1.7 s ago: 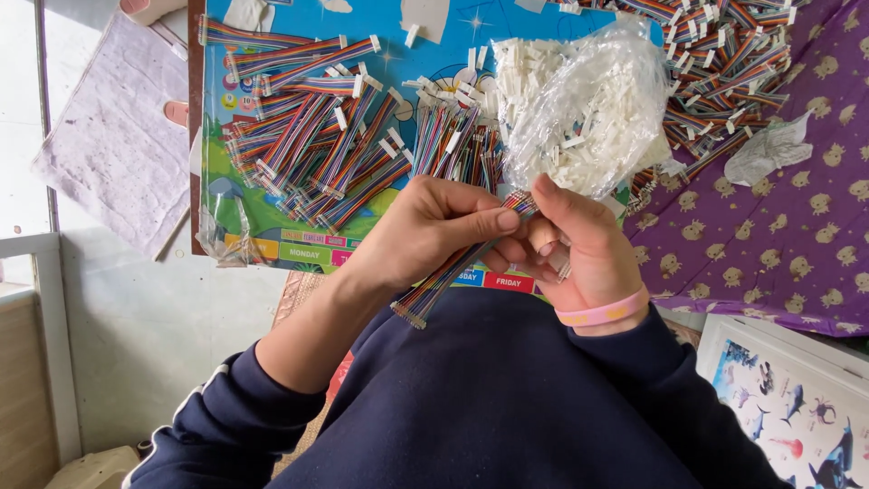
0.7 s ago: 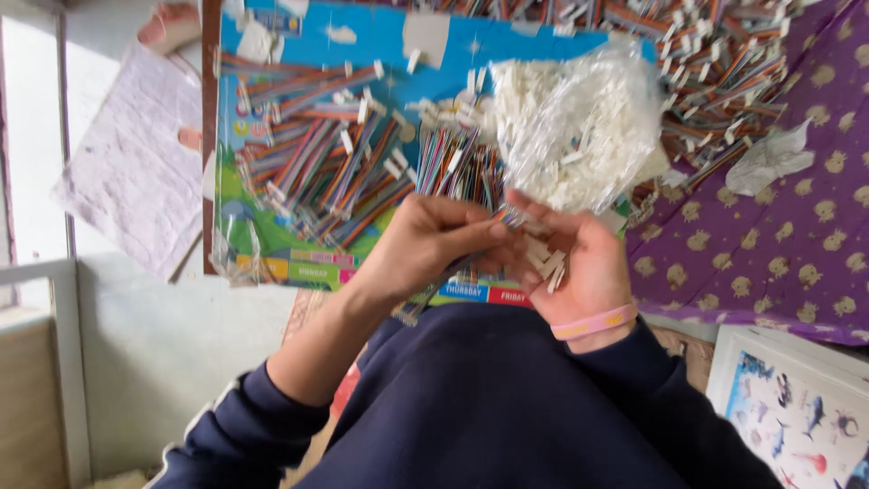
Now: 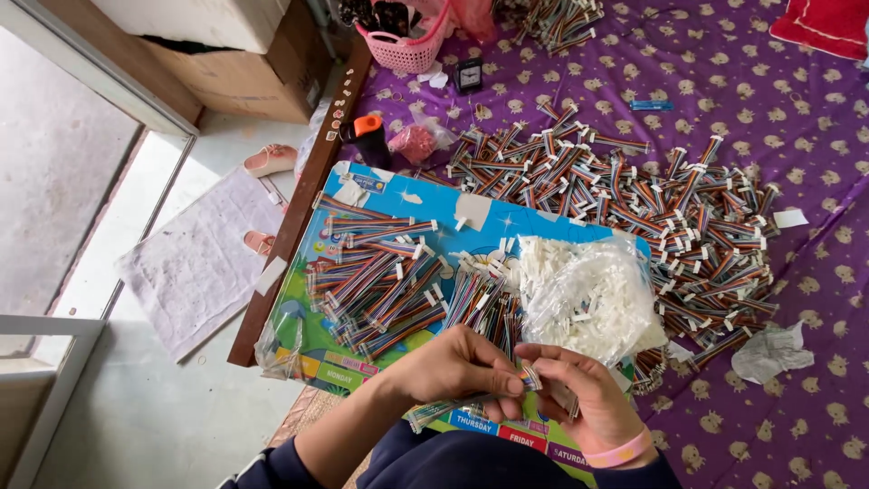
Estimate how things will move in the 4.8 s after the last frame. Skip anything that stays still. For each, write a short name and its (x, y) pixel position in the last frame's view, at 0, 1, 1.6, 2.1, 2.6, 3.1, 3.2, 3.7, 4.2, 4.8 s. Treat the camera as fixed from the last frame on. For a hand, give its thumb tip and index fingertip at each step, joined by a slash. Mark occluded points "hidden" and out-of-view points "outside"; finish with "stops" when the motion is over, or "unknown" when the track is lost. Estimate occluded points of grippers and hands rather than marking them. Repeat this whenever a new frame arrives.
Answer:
rainbow ribbon cable: (468, 399) (432, 342) (428, 349) (431, 346) (435, 347) (447, 341) (443, 341) (387, 240) (370, 240) (370, 240)
white plastic connector: (530, 372) (516, 310) (518, 321) (516, 319) (512, 311) (508, 323) (504, 319) (411, 221) (399, 210) (399, 210)
handful of white connectors: (570, 403) (571, 333) (570, 334) (562, 328) (555, 323) (548, 317) (543, 314) hidden hidden hidden
left hand: (518, 389)/(520, 399) (490, 320)/(490, 321) (494, 323)/(495, 326) (494, 324)/(497, 327) (492, 319)/(491, 329) (487, 328)/(483, 343) (486, 324)/(480, 344) (396, 215)/(389, 180) (442, 272)/(430, 270) (474, 258)/(468, 271)
right hand: (538, 363)/(517, 352) (526, 300)/(504, 283) (526, 309)/(506, 289) (518, 308)/(505, 289) (512, 303)/(506, 294) (497, 316)/(495, 311) (496, 312)/(494, 308) (516, 266)/(509, 274) (483, 289)/(477, 298) (473, 288)/(462, 301)

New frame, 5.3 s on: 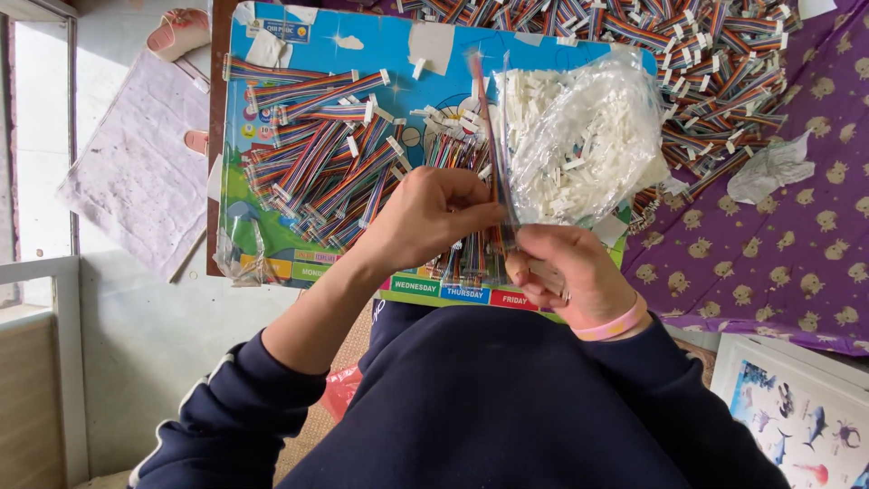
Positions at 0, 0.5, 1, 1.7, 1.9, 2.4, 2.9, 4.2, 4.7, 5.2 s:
rainbow ribbon cable: (494, 152) (499, 150) (475, 252) (464, 280) (464, 282) (458, 287) (463, 289) (438, 266) (436, 289) (434, 293)
handful of white connectors: (551, 281) hidden hidden (559, 256) (561, 261) hidden hidden (549, 263) (553, 283) (542, 272)
left hand: (498, 210)/(488, 221) (521, 211)/(499, 248) (524, 211)/(518, 227) (524, 252)/(515, 263) (523, 254)/(516, 267) (519, 260)/(516, 269) (531, 254)/(524, 271) (492, 231)/(493, 248) (493, 268)/(492, 278) (486, 276)/(485, 286)
right hand: (521, 237)/(520, 261) (506, 245)/(515, 276) (542, 210)/(531, 242) (529, 199)/(518, 216) (536, 201)/(531, 226) (527, 205)/(515, 241) (527, 207)/(516, 230) (534, 234)/(507, 206) (524, 247)/(505, 236) (518, 244)/(504, 233)

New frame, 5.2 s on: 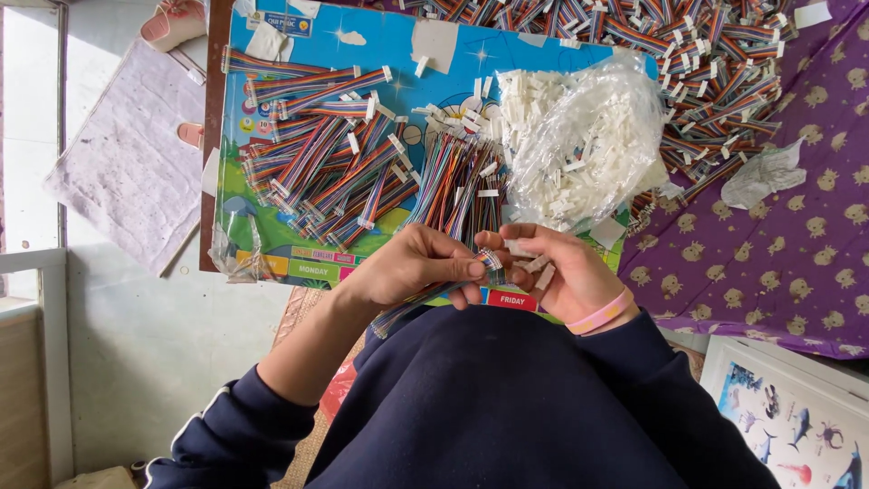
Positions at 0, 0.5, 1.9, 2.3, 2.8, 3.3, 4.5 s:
rainbow ribbon cable: (432, 291) (432, 288) (417, 277) (415, 279) (415, 279) (414, 281) (433, 273)
handful of white connectors: (539, 270) hidden (555, 285) (553, 286) hidden hidden hidden
right hand: (516, 242)/(501, 231) (500, 272)/(481, 259) (519, 268)/(499, 251) (518, 267)/(500, 250) (517, 273)/(499, 255) (512, 280)/(497, 261) (504, 268)/(501, 263)

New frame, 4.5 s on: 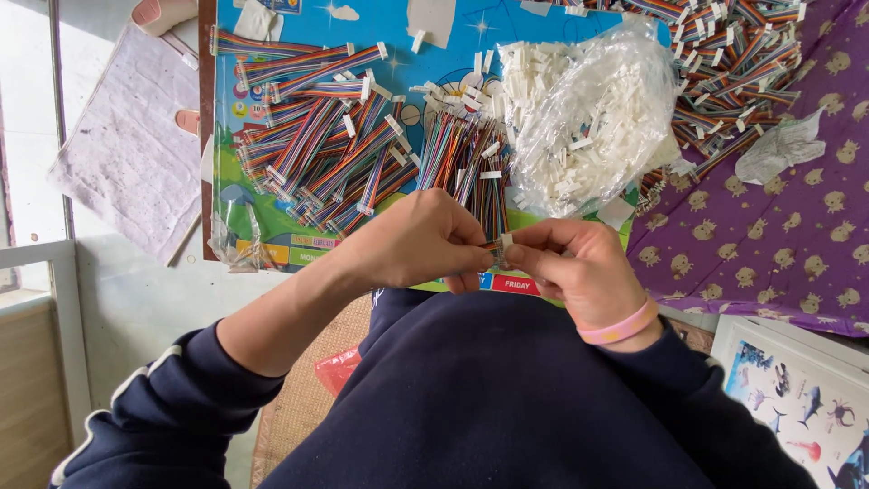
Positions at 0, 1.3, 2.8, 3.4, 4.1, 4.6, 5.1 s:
rainbow ribbon cable: (434, 261) (434, 256) (449, 249) (431, 271) (449, 259) (453, 242) (351, 144)
white plastic connector: (506, 244) (506, 240) (508, 231) (517, 237) (515, 235) (520, 218) hidden
left hand: (493, 260)/(485, 278) (490, 244)/(477, 257) (468, 209)/(475, 220) (487, 226)/(481, 242) (498, 222)/(483, 232) (495, 225)/(484, 238) (402, 150)/(399, 149)
right hand: (509, 254)/(505, 248) (511, 247)/(506, 238) (513, 236)/(505, 227) (524, 241)/(512, 229) (521, 239)/(513, 228) (522, 224)/(519, 216) (540, 202)/(528, 210)

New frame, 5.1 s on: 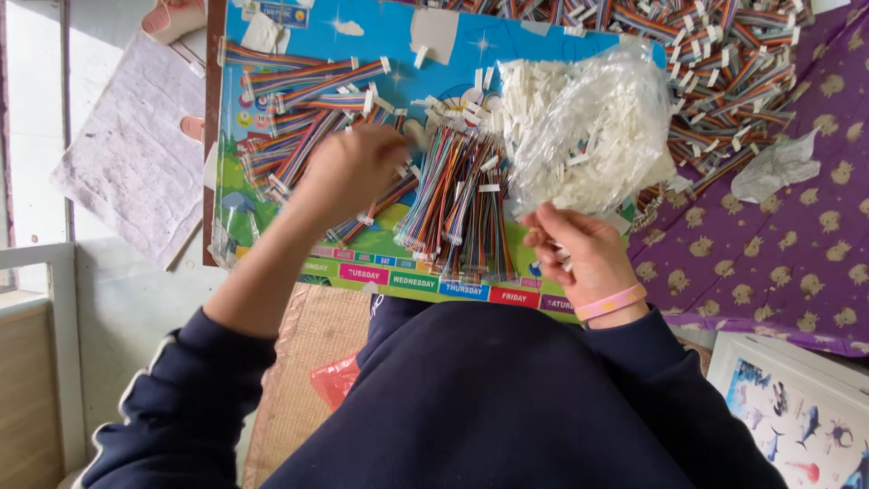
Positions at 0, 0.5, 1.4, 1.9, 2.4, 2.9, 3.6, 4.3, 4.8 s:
rainbow ribbon cable: hidden hidden (432, 172) (481, 139) (465, 178) (476, 247) (475, 245) (442, 263) (430, 269)
white plastic connector: hidden hidden hidden hidden hidden hidden hidden (513, 212) (505, 232)
left hand: (403, 156)/(401, 156) (432, 208)/(418, 209) (463, 208)/(485, 207) (501, 197)/(488, 226) (445, 91)/(467, 95) (530, 199)/(531, 216) (527, 203)/(529, 213) (505, 239)/(505, 249) (495, 259)/(496, 264)
right hand: (539, 211)/(526, 218) (493, 222)/(485, 237) (496, 239)/(482, 259) (497, 225)/(496, 237) (493, 250)/(511, 284) (534, 168)/(527, 188) (536, 179)/(531, 197) (518, 220)/(502, 196) (514, 244)/(498, 227)

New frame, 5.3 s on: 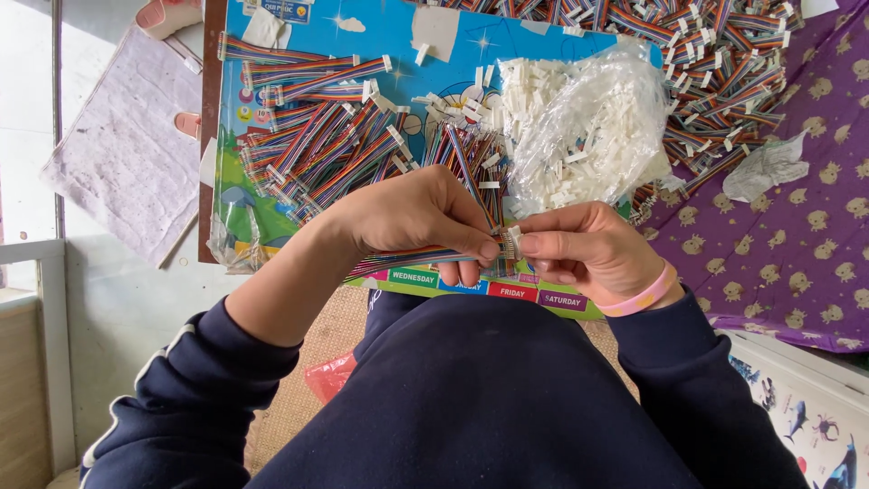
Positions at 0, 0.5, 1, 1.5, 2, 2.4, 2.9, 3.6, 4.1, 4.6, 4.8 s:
rainbow ribbon cable: (421, 258) (420, 257) (421, 258) (416, 259) (418, 262) (423, 264) (432, 261) (442, 250) (437, 247) (430, 242) (367, 153)
white plastic connector: (515, 242) (514, 246) (511, 249) (507, 240) (504, 235) (505, 240) (508, 241) (514, 226) (506, 223) (494, 224) hidden
left hand: (495, 260)/(495, 264) (494, 262)/(494, 266) (494, 265)/(496, 268) (493, 254)/(494, 260) (491, 249)/(491, 262) (489, 248)/(486, 268) (494, 245)/(489, 268) (500, 234)/(497, 261) (490, 235)/(490, 260) (483, 227)/(475, 247) (410, 134)/(420, 133)
right hand: (530, 245)/(515, 229) (526, 253)/(511, 235) (523, 253)/(507, 234) (513, 243)/(501, 231) (505, 241)/(504, 232) (505, 245)/(502, 236) (511, 246)/(510, 241) (515, 235)/(514, 227) (506, 235)/(505, 228) (496, 234)/(493, 227) (502, 204)/(501, 216)

